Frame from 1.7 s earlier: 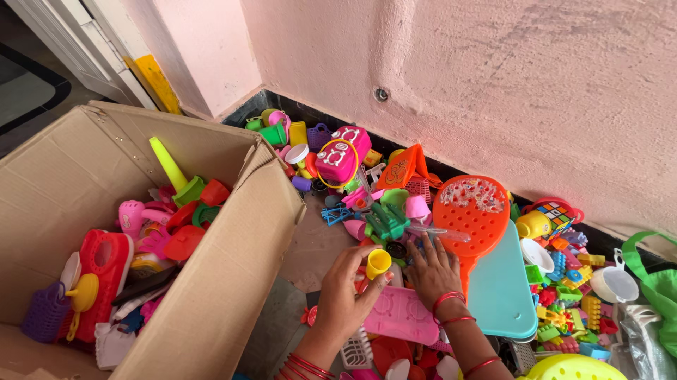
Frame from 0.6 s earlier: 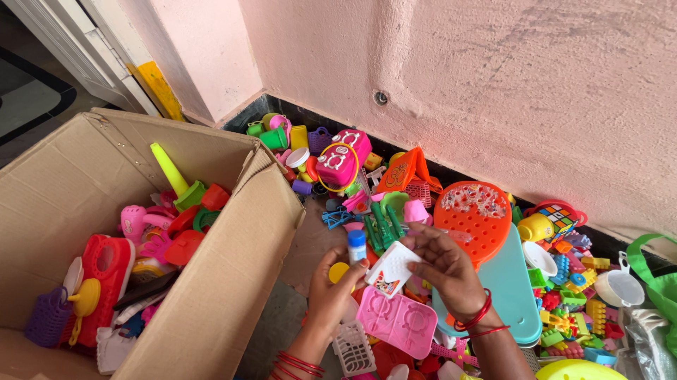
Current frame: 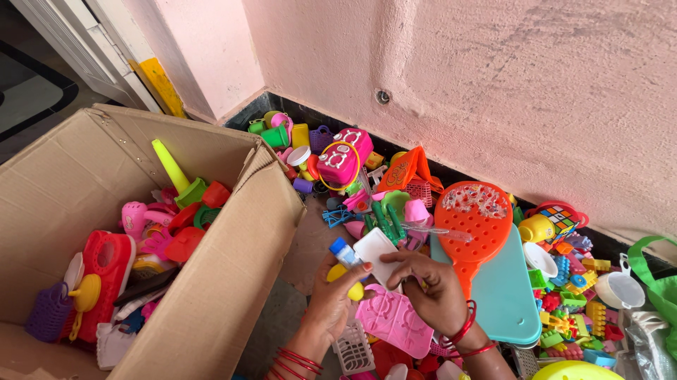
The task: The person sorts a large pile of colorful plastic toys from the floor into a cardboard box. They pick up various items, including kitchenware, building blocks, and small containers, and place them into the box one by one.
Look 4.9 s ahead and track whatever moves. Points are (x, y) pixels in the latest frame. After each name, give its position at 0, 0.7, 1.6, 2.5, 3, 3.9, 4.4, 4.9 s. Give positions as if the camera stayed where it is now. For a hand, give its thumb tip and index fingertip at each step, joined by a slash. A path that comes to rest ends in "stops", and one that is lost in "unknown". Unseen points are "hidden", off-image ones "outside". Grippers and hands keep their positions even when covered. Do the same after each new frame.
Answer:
small yellow cup: (344, 280) (339, 278) (341, 272) (357, 293) (358, 294) (338, 276) (348, 283) (351, 288)
small white rectangular tray: (379, 256) (382, 264) (392, 264) (392, 254) (397, 255) (412, 252) (403, 252) (393, 253)
glue stick with blue cap: (344, 252) (339, 252) (351, 250) (378, 277) (379, 277) (365, 270) (374, 267) (372, 271)
left hand: (366, 266)/(360, 254) (361, 265)/(354, 255) (373, 263)/(367, 250) (381, 298)/(371, 273) (378, 298)/(371, 271) (368, 278)/(370, 253) (369, 281)/(366, 253) (361, 290)/(366, 258)
right hand: (408, 287)/(393, 285) (406, 269)/(409, 241) (395, 264)/(397, 235) (387, 283)/(387, 263) (390, 295)/(393, 258) (401, 277)/(401, 245) (392, 278)/(388, 245) (382, 283)/(387, 258)

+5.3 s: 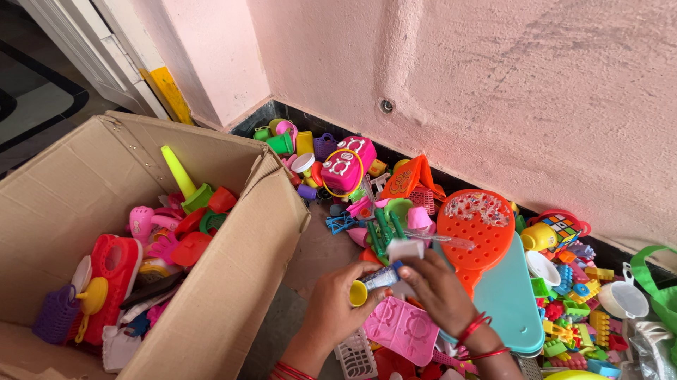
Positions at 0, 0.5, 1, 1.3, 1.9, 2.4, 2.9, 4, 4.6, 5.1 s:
small yellow cup: (358, 292) (343, 287) (356, 296) (344, 282) (342, 287) (171, 225) (192, 223) stops
small white rectangular tray: (405, 258) (405, 259) (401, 275) (407, 247) (395, 252) (297, 160) (222, 217) stops
glue stick with blue cap: (382, 278) (383, 282) (387, 281) (379, 270) (375, 273) (266, 186) (213, 232) stops
green toy rocket: (385, 230) (385, 230) (385, 230) (385, 230) (385, 230) (385, 230) (391, 233) (383, 274) (388, 269) (379, 252)
left hand: (388, 292)/(378, 267) (372, 273)/(374, 278) (383, 296)/(381, 275) (378, 278)/(369, 262) (372, 286)/(368, 264) (150, 235)/(115, 219) (348, 251)/(306, 205) (371, 270)/(368, 251) (373, 270)/(373, 260) (390, 287)/(377, 254)
right hand: (401, 271)/(397, 257) (403, 288)/(398, 271) (407, 268)/(396, 272) (403, 280)/(396, 259) (396, 274)/(392, 268) (277, 200)/(278, 163) (344, 224)/(358, 199) (398, 274)/(393, 261) (399, 288)/(400, 268) (405, 283)/(401, 254)

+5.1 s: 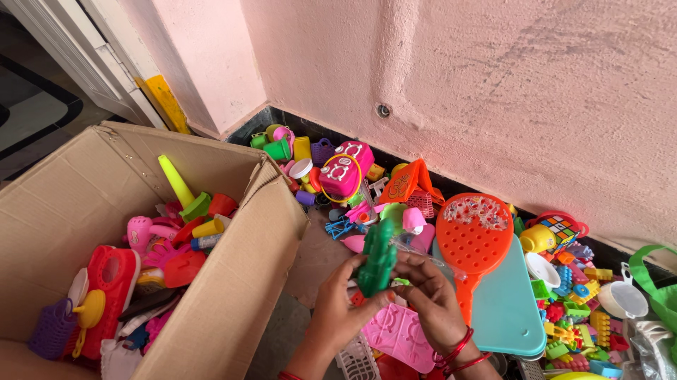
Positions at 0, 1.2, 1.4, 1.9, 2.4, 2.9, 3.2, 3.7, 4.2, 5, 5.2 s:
green toy rocket: (378, 260) (201, 217) (185, 276) (185, 276) hidden hidden hidden hidden hidden hidden hidden
pink toy teacup: (414, 220) (414, 220) (410, 233) (401, 269) (402, 284) (417, 297) (403, 307) (390, 297) (390, 297) (363, 269) (259, 211)
tiny white cup: hidden hidden hidden (388, 280) hidden hidden hidden hidden hidden (394, 334) (394, 334)
clear bubble wand tube with blue handle: (421, 256) (421, 256) (399, 256) (359, 254) (372, 256) (376, 245) (375, 250) (375, 244) stops
left hand: (389, 293)/(376, 260) (291, 244)/(305, 232) (320, 251)/(325, 239) (381, 291)/(373, 266) (389, 316)/(393, 288) (410, 328)/(391, 275) (415, 327)/(406, 279) (389, 314)/(395, 271) (387, 319)/(396, 273) (377, 280)/(357, 248) (285, 234)/(243, 224)
right hand: (404, 289)/(399, 259) (350, 210)/(367, 183) (399, 230)/(400, 211) (426, 254)/(404, 249) (429, 287)/(406, 272) (434, 291)/(411, 279) (427, 291)/(408, 282) (380, 318)/(384, 293) (379, 325)/(383, 303) (402, 287)/(390, 284) (367, 323)/(371, 295)

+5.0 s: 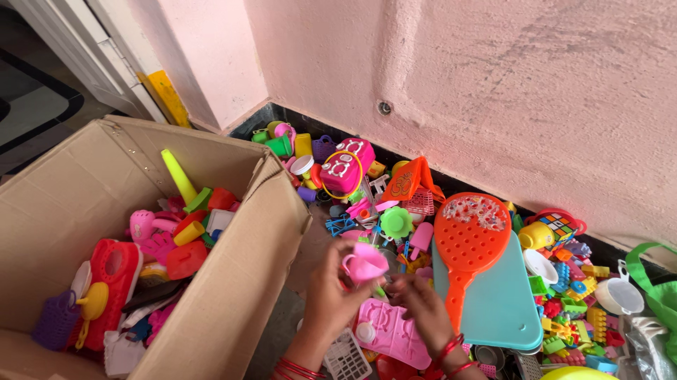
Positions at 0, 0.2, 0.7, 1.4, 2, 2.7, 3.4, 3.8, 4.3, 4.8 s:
pink toy teacup: (365, 264) (263, 205) (149, 202) stops
clear bubble wand tube with blue handle: (374, 234) (374, 234) (369, 258) (395, 239) (406, 242) (390, 253) (375, 255) (372, 260) (376, 252) (370, 252)
light pink toy stove top: (391, 332) (391, 332) (427, 310) (405, 306) stops
white toy dish rack: (346, 357) (346, 357) (372, 316) (358, 327) stops
left hand: (380, 274)/(360, 242) (289, 227)/(249, 217) (361, 265)/(341, 227) (353, 264)/(322, 227) (349, 275)/(330, 229) (330, 247)/(331, 225) (308, 238)/(304, 225) stops
right hand: (403, 283)/(391, 280) (367, 318)/(372, 291) (394, 316)/(376, 293) (464, 263)/(458, 253) (471, 255)/(472, 252) (465, 261)/(452, 263) (444, 271)/(435, 266) (441, 270)/(427, 266) (460, 254)/(440, 266) (439, 266)/(428, 267)

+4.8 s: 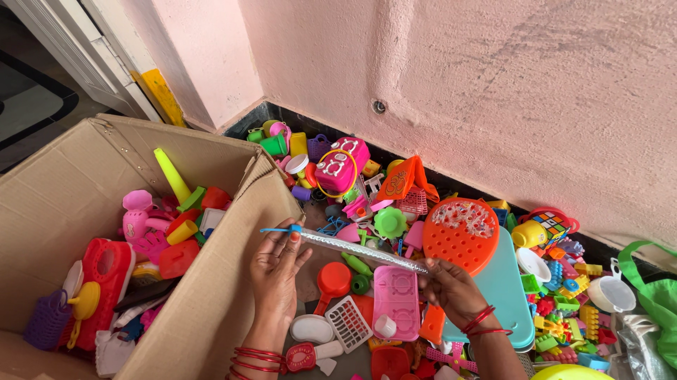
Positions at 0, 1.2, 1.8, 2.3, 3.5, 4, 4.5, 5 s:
clear bubble wand tube with blue handle: (358, 249) (399, 248) (399, 245) (399, 248) (374, 246) stops
left hand: (296, 236)/(293, 222) (269, 232)/(270, 210) (257, 231)/(258, 208) (306, 242)/(304, 225) (316, 243)/(315, 232) (311, 241)/(311, 231) (300, 237)/(302, 229) (295, 237)/(298, 230)
right hand: (431, 264)/(420, 265) (511, 269)/(503, 254) (517, 273)/(512, 260) (505, 261)/(496, 254) (459, 257)/(449, 256) (453, 258)/(450, 257) (454, 251)/(442, 256) (447, 263)/(441, 254)

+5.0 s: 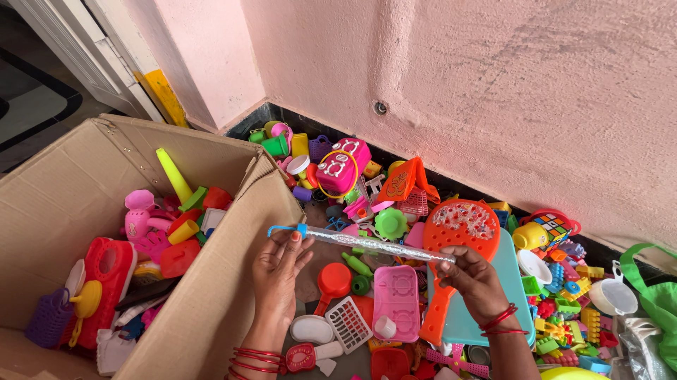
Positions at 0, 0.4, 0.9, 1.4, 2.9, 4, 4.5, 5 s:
tiny white cup: (385, 327) (385, 327) (385, 327) (385, 327) (374, 275) hidden hidden hidden
clear bubble wand tube with blue handle: (372, 245) (366, 250) (371, 245) (128, 171) (150, 234) stops
light pink toy stove top: (397, 304) (397, 304) (397, 304) (397, 304) (402, 265) (368, 235) (361, 232) (329, 218)
left hand: (296, 237)/(298, 230) (292, 235)/(295, 230) (301, 236)/(303, 235) (171, 245)/(186, 210) (378, 291)/(371, 278) (363, 264)/(349, 235) (358, 265)/(342, 237) (350, 256)/(342, 239)
right hand: (447, 263)/(442, 255) (440, 269)/(435, 259) (450, 254)/(442, 240) (436, 259)/(420, 252) (415, 272)/(434, 246) (401, 276)/(402, 243) (394, 288)/(395, 239) (400, 276)/(413, 252)

